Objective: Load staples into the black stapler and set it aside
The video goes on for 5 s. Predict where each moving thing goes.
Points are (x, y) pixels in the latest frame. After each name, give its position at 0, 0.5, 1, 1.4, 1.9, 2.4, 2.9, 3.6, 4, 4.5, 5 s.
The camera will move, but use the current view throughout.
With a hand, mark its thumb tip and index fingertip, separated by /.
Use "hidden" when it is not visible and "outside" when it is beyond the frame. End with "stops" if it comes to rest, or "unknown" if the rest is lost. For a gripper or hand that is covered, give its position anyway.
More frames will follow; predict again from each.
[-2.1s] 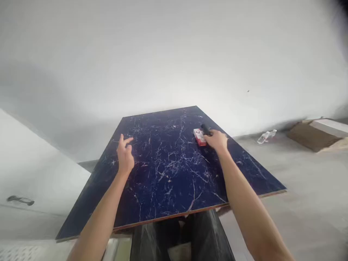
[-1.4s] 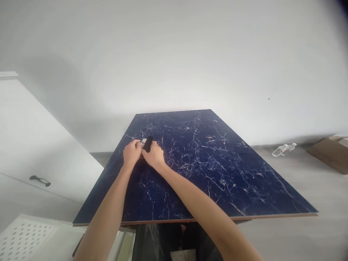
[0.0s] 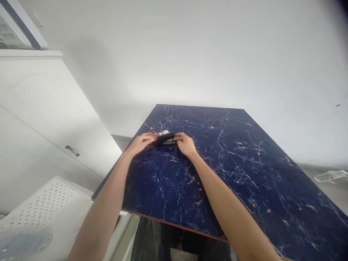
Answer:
small red and white staple box: (155, 135) (154, 136) (153, 136) (153, 136) (153, 135) (152, 136) (150, 137) (151, 149) stops
left hand: (153, 139)/(156, 138) (153, 139)/(155, 137) (157, 144)/(157, 138) (160, 146)/(156, 143) (161, 146)/(157, 141) (155, 137)/(156, 135) (149, 138)/(151, 137) (149, 145)/(151, 145) (181, 144)/(183, 138) (206, 165)/(208, 156) (206, 165)/(208, 156)
right hand: (180, 142)/(174, 135) (178, 141)/(173, 136) (182, 141)/(177, 140) (184, 140)/(181, 136) (173, 138)/(172, 137) (173, 145)/(172, 139) (172, 146)/(172, 137) (174, 146)/(172, 138) (213, 164)/(213, 147) (207, 168)/(205, 155) (209, 169)/(206, 155)

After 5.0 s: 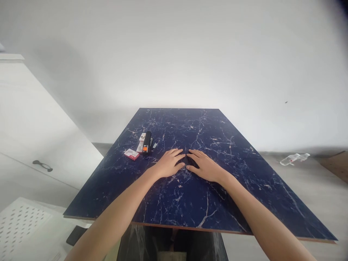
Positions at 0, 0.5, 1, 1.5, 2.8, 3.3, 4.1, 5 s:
black stapler with orange tip: (147, 143) (147, 143) (148, 142) (148, 141) (176, 158) stops
small red and white staple box: (132, 154) (132, 154) (132, 154) hidden (156, 164) (153, 164) stops
small red and white staple box: (140, 147) (140, 147) hidden hidden (164, 149) stops
small white printed box: (142, 137) (142, 137) (143, 136) (143, 136) (176, 150) stops
silver strip of staples: (155, 146) (155, 146) (155, 146) (155, 146) (155, 146) (155, 146) (199, 151) (199, 152)

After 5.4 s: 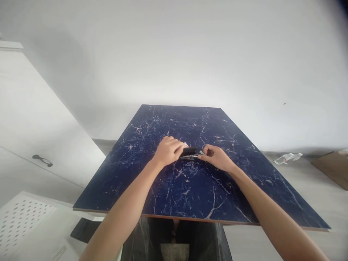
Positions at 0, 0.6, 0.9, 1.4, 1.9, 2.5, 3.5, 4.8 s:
left hand: (183, 145)/(184, 147) (175, 140)/(177, 143) (174, 137)/(176, 139) (173, 136)/(175, 138) (176, 138)/(178, 139) (196, 154)/(200, 152) (179, 154)/(179, 143) (186, 160)/(187, 142)
right hand: (198, 155)/(208, 155) (199, 156)/(202, 155) (201, 156)/(200, 155) (200, 156)/(199, 156) (201, 151)/(200, 151) (201, 153)/(199, 152) (206, 153)/(206, 154) (201, 159)/(196, 158)

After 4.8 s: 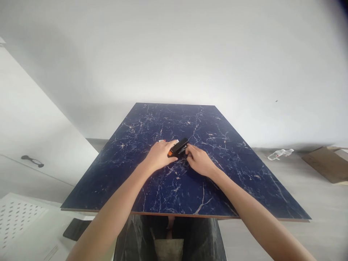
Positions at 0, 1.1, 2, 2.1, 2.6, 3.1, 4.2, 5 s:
black stapler with orange tip: (178, 149) (183, 152) (183, 151) (183, 151) (183, 150) (183, 150) (183, 150) (239, 128)
small red and white staple box: (153, 158) (153, 158) (153, 158) (153, 158) (176, 163) hidden hidden hidden
small red and white staple box: hidden (162, 144) (172, 156) (172, 156) (174, 157) (174, 157) (175, 157) (232, 134)
small white printed box: (174, 142) (174, 142) (175, 143) (175, 143) (176, 145) (175, 145) (175, 146) (230, 126)
left hand: (177, 158)/(178, 141) (165, 152)/(164, 141) (171, 144)/(174, 140) (171, 146)/(175, 144) (174, 167)/(177, 146) (175, 169)/(176, 147) (175, 168)/(175, 150) (234, 143)/(229, 122)
right hand: (192, 157)/(187, 156) (187, 156)/(187, 155) (187, 155)/(187, 156) (187, 155)/(187, 156) (187, 157)/(188, 155) (187, 159)/(187, 154) (184, 156)/(184, 142) (238, 133)/(237, 127)

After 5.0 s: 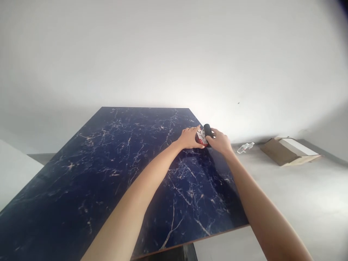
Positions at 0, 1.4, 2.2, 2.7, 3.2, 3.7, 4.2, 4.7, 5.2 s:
black stapler with orange tip: (208, 133) (206, 140) (206, 140) (206, 140) (206, 140) (206, 140) (206, 140) (208, 136) (200, 136)
small red and white staple box: (202, 139) (199, 145) (199, 145) (199, 145) (199, 145) (199, 145) (199, 145) (201, 142) (193, 143)
small white printed box: (200, 131) (195, 137) (195, 137) (195, 137) (195, 137) (195, 137) (195, 137) (197, 135) (190, 136)
left hand: (205, 148)/(200, 126) (145, 178)/(150, 163) (143, 177)/(147, 158) unknown
right hand: (208, 137)/(207, 131) (147, 181)/(142, 162) unknown

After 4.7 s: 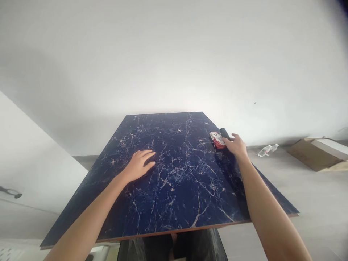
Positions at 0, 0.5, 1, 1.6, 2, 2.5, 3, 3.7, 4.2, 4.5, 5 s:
black stapler with orange tip: (225, 136) (217, 136) (176, 140) (141, 146) (135, 148) (140, 147) (136, 147) (136, 147) stops
small red and white staple box: (220, 146) (213, 148) (172, 154) hidden hidden hidden hidden hidden hidden hidden hidden
small red and white staple box: (219, 142) (211, 143) (171, 148) (136, 154) (126, 151) (126, 151) hidden hidden hidden hidden (121, 148)
small white printed box: (214, 136) (207, 136) (168, 141) (132, 146) (127, 145) (129, 143) stops
left hand: (155, 161)/(157, 153) (141, 153)/(144, 148) (152, 160)/(154, 151) (139, 158)/(140, 149) (130, 152)/(134, 147) (132, 154)/(132, 148) (133, 154)/(134, 145) (134, 153)/(133, 146) (135, 154)/(132, 143) (135, 153)/(134, 146) (122, 151)/(123, 144)
right hand: (224, 138)/(232, 133) (218, 141)/(221, 136) (178, 147)/(179, 140) (143, 153)/(143, 145) (143, 139)/(147, 136) (148, 140)/(145, 140) (155, 142)/(149, 142) (159, 139)/(156, 136) (143, 151)/(141, 146) (143, 154)/(139, 148) (141, 153)/(138, 155)

